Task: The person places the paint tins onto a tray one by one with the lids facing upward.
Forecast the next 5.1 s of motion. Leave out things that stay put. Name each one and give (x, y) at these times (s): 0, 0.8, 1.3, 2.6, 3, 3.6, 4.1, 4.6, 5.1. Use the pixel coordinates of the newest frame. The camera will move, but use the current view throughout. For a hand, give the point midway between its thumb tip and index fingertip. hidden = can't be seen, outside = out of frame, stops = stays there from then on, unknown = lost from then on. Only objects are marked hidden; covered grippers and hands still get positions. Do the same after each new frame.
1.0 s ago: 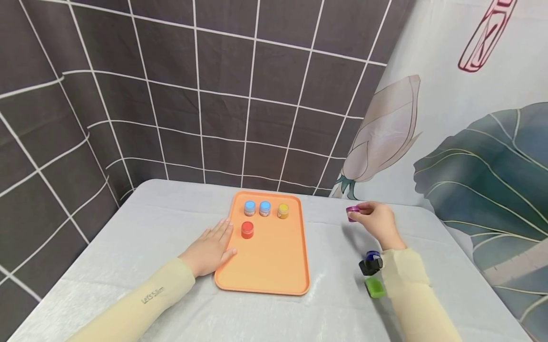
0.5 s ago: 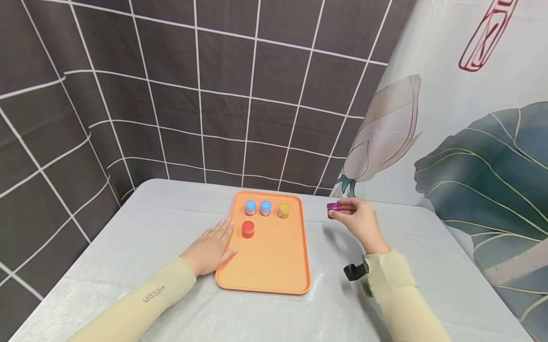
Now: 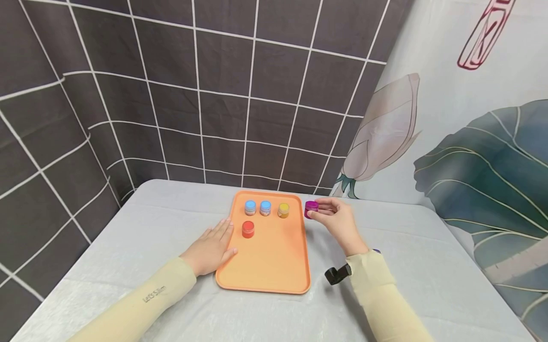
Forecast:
purple paint tin: (311, 209) (281, 212) (272, 220) (266, 228) stops
right hand: (315, 208) (285, 213) (274, 220) (270, 230) (275, 228) (305, 226) (343, 229) (375, 237) (383, 253)

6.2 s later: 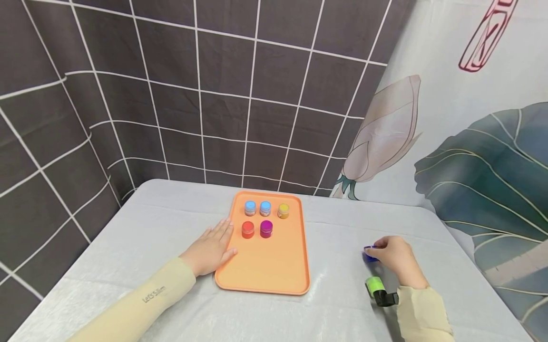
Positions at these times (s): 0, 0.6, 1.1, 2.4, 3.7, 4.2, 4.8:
dark blue paint tin: (371, 255) (362, 243) (347, 232) (297, 223) (285, 230) stops
right hand: (376, 251) (367, 241) (351, 232) (299, 223) (290, 229) (317, 234) (351, 252)

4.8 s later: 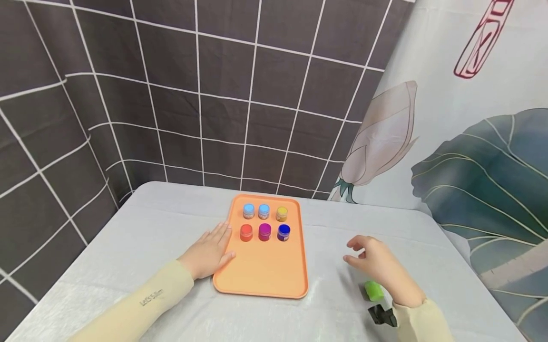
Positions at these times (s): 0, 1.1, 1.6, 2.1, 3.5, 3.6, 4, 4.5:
lime green paint tin: (374, 291) (373, 293) (370, 290) (354, 270) (289, 246) (283, 246) (271, 252) hidden
right hand: (350, 254) (375, 287) (371, 286) (358, 267) (292, 245) (286, 246) (274, 252) unknown

